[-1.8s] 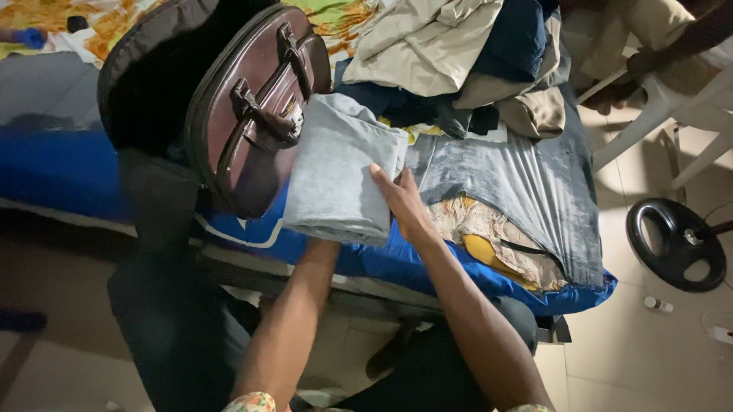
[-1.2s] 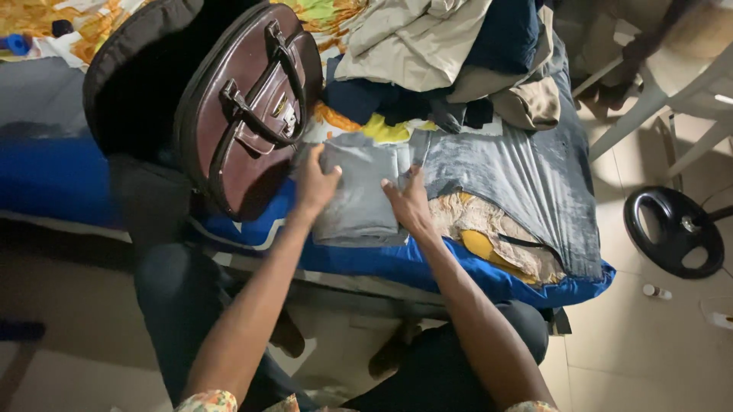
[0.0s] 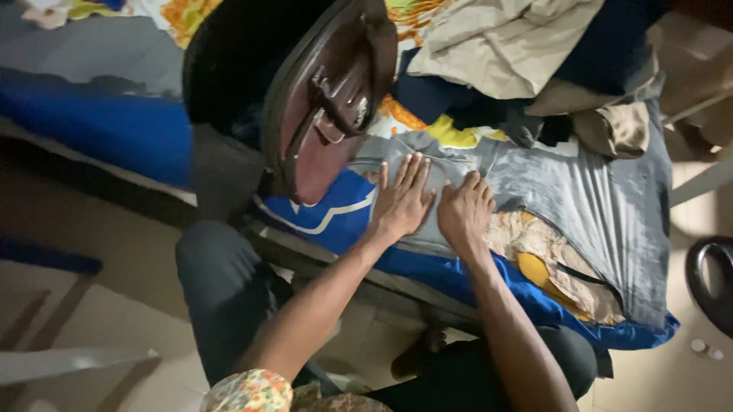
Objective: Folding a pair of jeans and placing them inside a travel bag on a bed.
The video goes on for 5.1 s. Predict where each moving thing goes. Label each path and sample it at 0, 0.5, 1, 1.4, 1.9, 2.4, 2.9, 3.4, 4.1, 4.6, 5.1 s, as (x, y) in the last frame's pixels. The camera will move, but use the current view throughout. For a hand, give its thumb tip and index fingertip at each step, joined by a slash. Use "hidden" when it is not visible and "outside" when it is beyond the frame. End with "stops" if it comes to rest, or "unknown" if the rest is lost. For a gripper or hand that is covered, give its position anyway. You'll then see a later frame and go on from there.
folded light grey-blue jeans: (426, 200) (426, 200) (426, 200) (424, 212) (395, 106) (288, 10) (276, 56) (261, 62) (311, 123) (306, 129) (302, 131)
brown leather travel bag: (286, 92) (286, 92) (286, 92) (286, 92) (286, 92) (296, 93) (319, 83) (293, 71) (347, 96) (343, 101) (338, 94)
left hand: (433, 191)/(424, 159) (439, 188)/(432, 154) (442, 163)/(428, 139) (427, 159)/(417, 133) (381, 126)/(364, 96) (274, 32)/(284, 45) (275, 71)/(272, 84) (292, 85)/(272, 44) (304, 129)/(301, 124) (298, 138)/(304, 134) (297, 143)/(301, 129)
right hand: (447, 185)/(472, 176) (451, 188)/(481, 182) (450, 191)/(473, 190) (444, 201)/(477, 199) (464, 101)/(482, 103) outside (301, 59)/(303, 29) (296, 66)/(284, 74) (333, 126)/(360, 130) (339, 137)/(348, 124) (333, 138)/(333, 135)

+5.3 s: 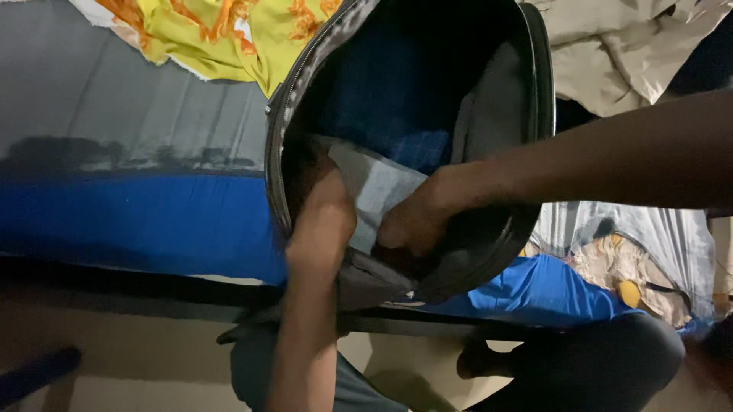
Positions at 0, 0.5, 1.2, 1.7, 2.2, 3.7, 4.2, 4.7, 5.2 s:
folded light grey-blue jeans: (372, 197) (378, 191) (393, 193) (388, 191) (387, 179) (371, 190) (330, 177) (317, 199) (275, 170)
brown leather travel bag: (410, 143) (425, 145) (432, 139) (419, 142) (426, 140) (397, 128) (384, 133) (360, 152) (321, 112)
left hand: (336, 193)/(336, 171) (358, 203)/(355, 191) (392, 252)/(373, 204) (413, 285)/(411, 279) (418, 274)/(408, 280) (353, 171)/(348, 157) (365, 207)/(360, 193) (383, 226)/(382, 210) (321, 195)/(320, 196)
right hand: (396, 250)/(395, 241) (402, 256)/(397, 258) (389, 229)/(387, 215) (378, 238)/(361, 220) (386, 227)/(363, 195) (406, 167)/(411, 163) (395, 224)/(370, 205) (407, 267)/(411, 245) (398, 271)/(396, 258)

